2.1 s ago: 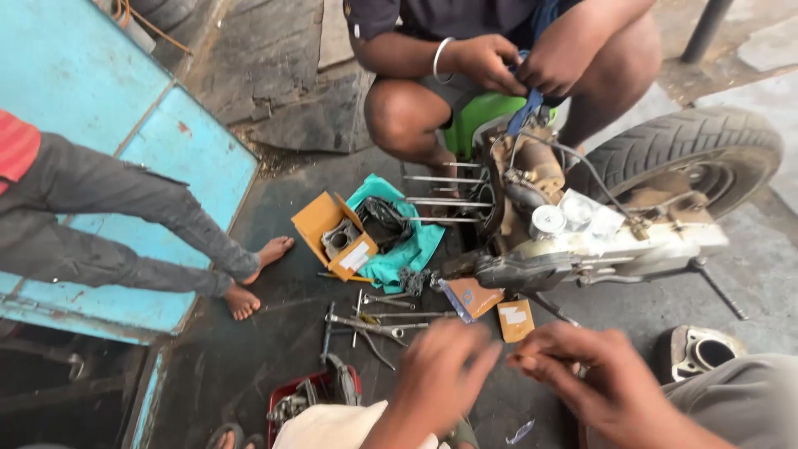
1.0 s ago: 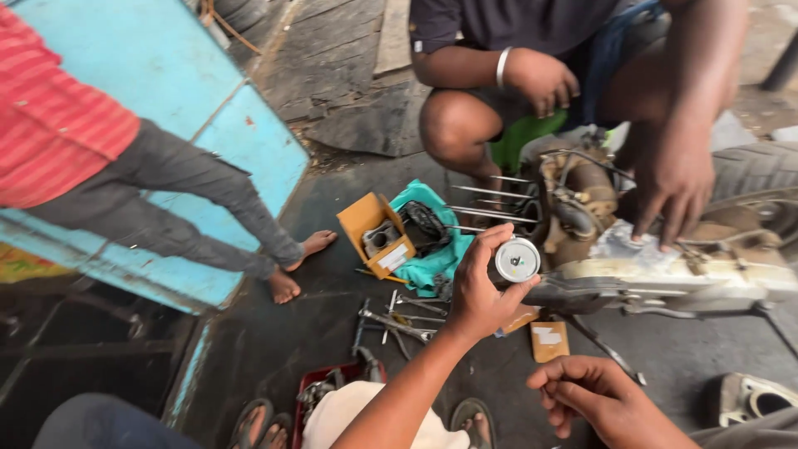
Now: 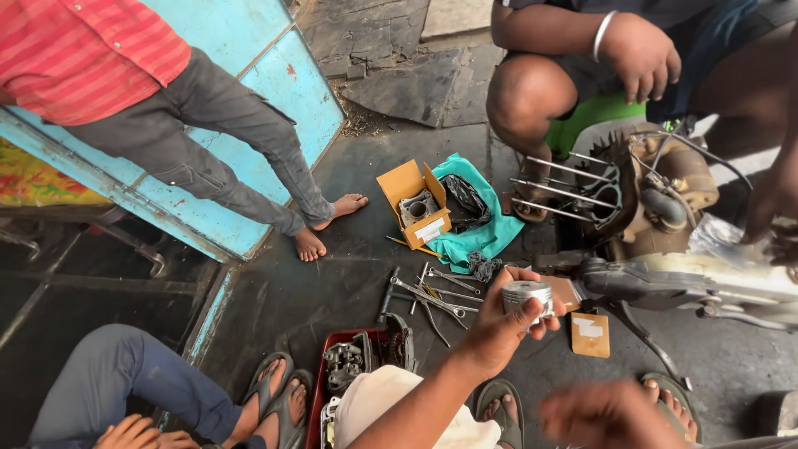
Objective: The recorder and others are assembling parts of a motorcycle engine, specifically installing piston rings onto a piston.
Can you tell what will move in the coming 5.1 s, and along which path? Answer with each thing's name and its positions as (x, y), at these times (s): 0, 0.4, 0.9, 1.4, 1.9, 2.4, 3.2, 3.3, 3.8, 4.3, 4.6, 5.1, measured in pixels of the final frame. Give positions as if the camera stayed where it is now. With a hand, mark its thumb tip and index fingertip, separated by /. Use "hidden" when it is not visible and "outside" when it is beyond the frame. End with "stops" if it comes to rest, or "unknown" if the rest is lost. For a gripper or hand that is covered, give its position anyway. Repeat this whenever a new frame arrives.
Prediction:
silver piston: (527, 299) (570, 319) (578, 329) (579, 330) (576, 346) (569, 329) (585, 322) (583, 317) (627, 322) (634, 323) stops
left hand: (532, 304)/(539, 280) (548, 307)/(564, 289) (588, 369)/(573, 313) (596, 371)/(575, 296) (602, 384)/(578, 317) (585, 335)/(554, 296) (597, 328)/(588, 300) (595, 326)/(587, 297) (638, 357)/(628, 293) (653, 365)/(634, 297) (655, 371)/(640, 303) (649, 367)/(635, 304)
right hand: (573, 413)/(573, 397) (594, 355)/(588, 343) (593, 355)/(596, 352) (603, 370)/(601, 358) (612, 368)/(614, 356) (622, 350)/(609, 344) (638, 343)/(629, 333) (640, 345)/(631, 334) (676, 349)/(672, 334) (705, 356)/(701, 346) (707, 348)/(709, 358) (698, 351)/(699, 341)

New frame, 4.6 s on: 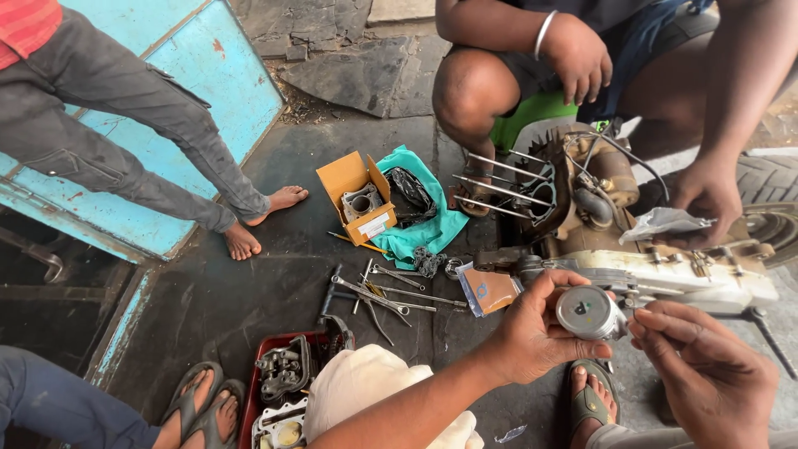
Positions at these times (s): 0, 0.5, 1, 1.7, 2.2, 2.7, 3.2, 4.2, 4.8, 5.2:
silver piston: (589, 313) (585, 315) (566, 304) (588, 334) (575, 299) (552, 317) (559, 329) (566, 344) (565, 338) (564, 336)
left hand: (602, 352)/(588, 289) (597, 350)/(584, 290) (579, 335)/(567, 276) (586, 370)/(593, 303) (567, 322)/(556, 279) (546, 322)/(557, 292) (561, 341)/(556, 311) (567, 357)/(573, 331) (557, 349)/(566, 326) (554, 355)/(564, 324)
right hand: (646, 328)/(648, 338) (639, 332)/(640, 322) (625, 336)/(626, 319) (626, 316)/(612, 311) (624, 323)/(613, 312) (586, 364)/(583, 352) (582, 365)/(575, 349) (574, 371)/(590, 353) (571, 369)/(573, 344) (568, 362)/(575, 345)

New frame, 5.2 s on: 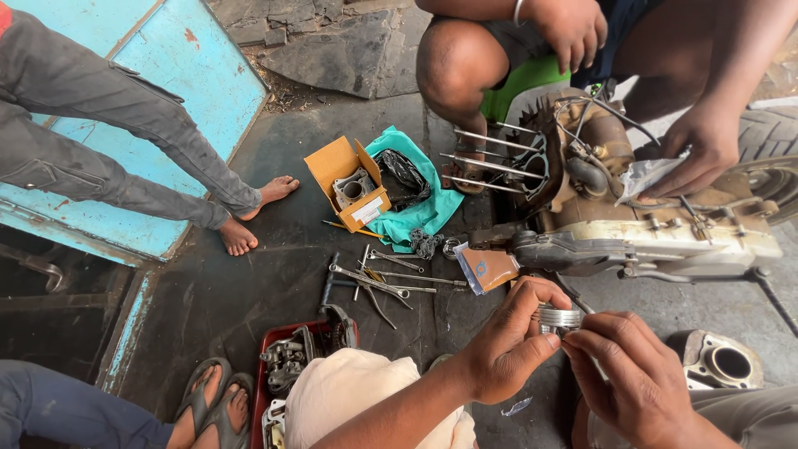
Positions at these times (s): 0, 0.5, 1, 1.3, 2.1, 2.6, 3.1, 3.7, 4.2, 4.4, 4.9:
silver piston: (560, 322) (556, 330) (547, 330) (479, 296) (293, 257) outside (307, 326) (361, 251) (343, 447) outside (359, 440)
small yellow-handled screwdriver: (373, 273) (373, 273) (373, 273) (373, 273) (371, 265) (370, 261) (373, 251) (464, 435) (461, 432) outside outside
left hand: (550, 341)/(559, 309) (557, 344)/(556, 316) (543, 343)/(541, 320) (473, 301)/(468, 282) (291, 269)/(287, 246) outside (260, 367)/(246, 333) (362, 274)/(331, 245) outside/(328, 439) outside/(332, 432) outside/(323, 410)
right hand: (565, 348)/(572, 331) (574, 356)/(584, 333) (567, 339)/(572, 307) (508, 308)/(510, 274) (478, 353)/(477, 355) (381, 269)/(389, 266) (386, 273)/(393, 263) (502, 444)/(482, 428) (478, 441)/(469, 424) outside/(436, 446) outside/(401, 430)

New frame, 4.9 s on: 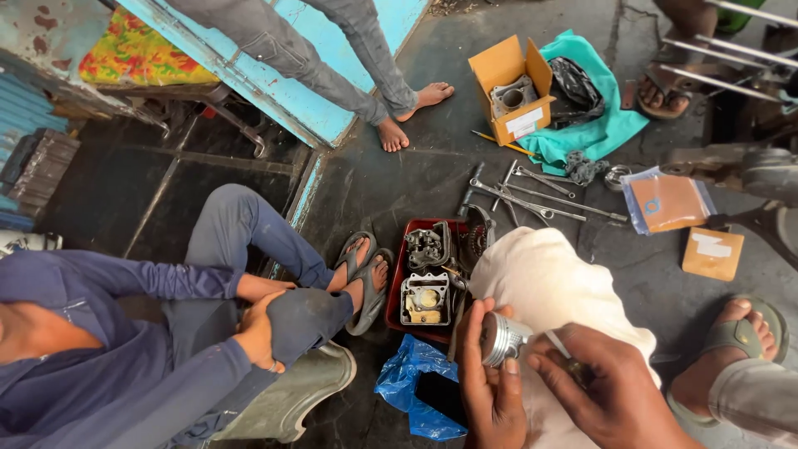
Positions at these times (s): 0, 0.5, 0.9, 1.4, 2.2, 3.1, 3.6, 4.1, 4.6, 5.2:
silver piston: (505, 340) (502, 337) (527, 314) (540, 300) (587, 293) (589, 299) (589, 296) (595, 307) (596, 312) (596, 315)
small yellow-handled screwdriver: (570, 362) (532, 371) (571, 360) hidden hidden (648, 303) (655, 310) (658, 315) (662, 330) (667, 350)
left hand: (508, 354)/(475, 305) (504, 353)/(491, 299) (538, 341)/(508, 276) (545, 319)/(546, 274) (594, 314)/(597, 263) (593, 317)/(599, 269) (595, 316)/(597, 260) (603, 337)/(594, 261) (604, 342)/(586, 267) (616, 347)/(586, 282)
right hand: (538, 365)/(543, 349) (539, 367)/(513, 347) (562, 359)/(548, 324) (564, 332)/(555, 312) (609, 321)/(602, 304) (603, 322)/(611, 315) (607, 325)/(604, 316) (612, 332)/(607, 325) (630, 340)/(611, 322) (629, 343)/(623, 321)

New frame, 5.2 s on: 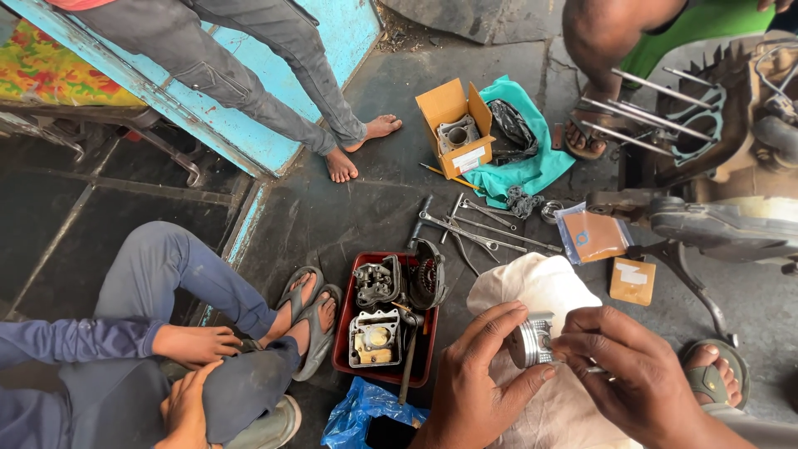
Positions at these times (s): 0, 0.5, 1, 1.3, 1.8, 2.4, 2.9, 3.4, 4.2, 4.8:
silver piston: (534, 342) (534, 341) (534, 339) (534, 344) (520, 350) (524, 349) (525, 350) (526, 354) (530, 348) (536, 347)
small yellow-handled screwdriver: (598, 369) (595, 372) (600, 377) (594, 336) (586, 344) (596, 418) (600, 417) (588, 411) (568, 386) (568, 371)
left hand: (554, 372)/(523, 309) (549, 368)/(527, 313) (542, 364)/(533, 322) (540, 365)/(533, 326) (527, 373)/(521, 325) (526, 374)/(515, 328) (531, 375)/(521, 335) (533, 380)/(523, 341) (541, 373)/(533, 340) (544, 371)/(539, 340)
right hand: (566, 365)/(559, 344) (557, 369)/(552, 351) (557, 370)/(549, 350) (552, 365)/(565, 357) (551, 374)/(563, 357) (598, 423)/(583, 401) (584, 415)/(583, 386) (587, 423)/(581, 393) (584, 423)/(576, 390) (588, 400)/(593, 395)

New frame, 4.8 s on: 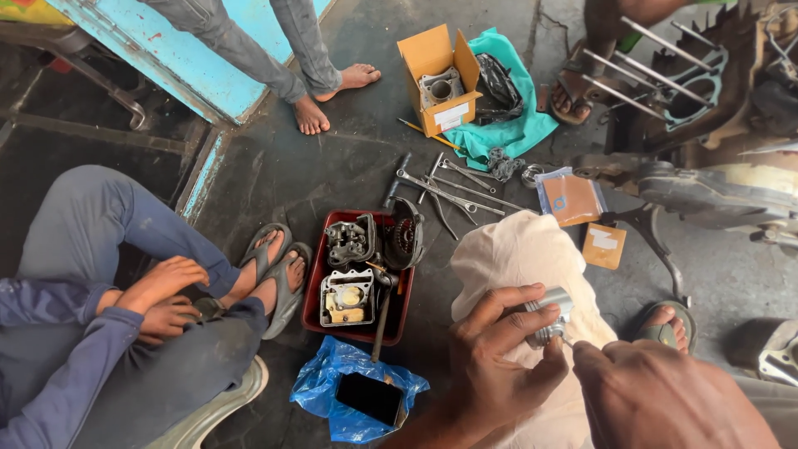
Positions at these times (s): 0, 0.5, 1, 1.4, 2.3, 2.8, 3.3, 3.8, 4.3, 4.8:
silver piston: (549, 317) (545, 303) (536, 323) (605, 269) (643, 151) (640, 157) (619, 187) (621, 205) (642, 202) (620, 216)
small yellow-handled screwdriver: (570, 342) (660, 371) (711, 387) (702, 359) (691, 206) (697, 204) (691, 199) (686, 197) (687, 213) (651, 199)
left hand: (555, 341)/(552, 310) (562, 348)/(549, 310) (561, 356)/(532, 301) (634, 313)/(587, 221) (647, 194)/(638, 125) (646, 199)/(630, 131) (625, 171)/(620, 158) (612, 168)/(612, 185) (622, 171)/(630, 186) (635, 178)/(626, 175)
right hand: (589, 370)/(593, 365) (584, 367)/(584, 360) (720, 375)/(720, 365) (671, 326)/(672, 303) (640, 209)/(632, 199) (649, 205)/(635, 202) (638, 201)/(625, 197) (640, 198)/(625, 197) (672, 164)/(646, 219) (637, 191)/(624, 216)

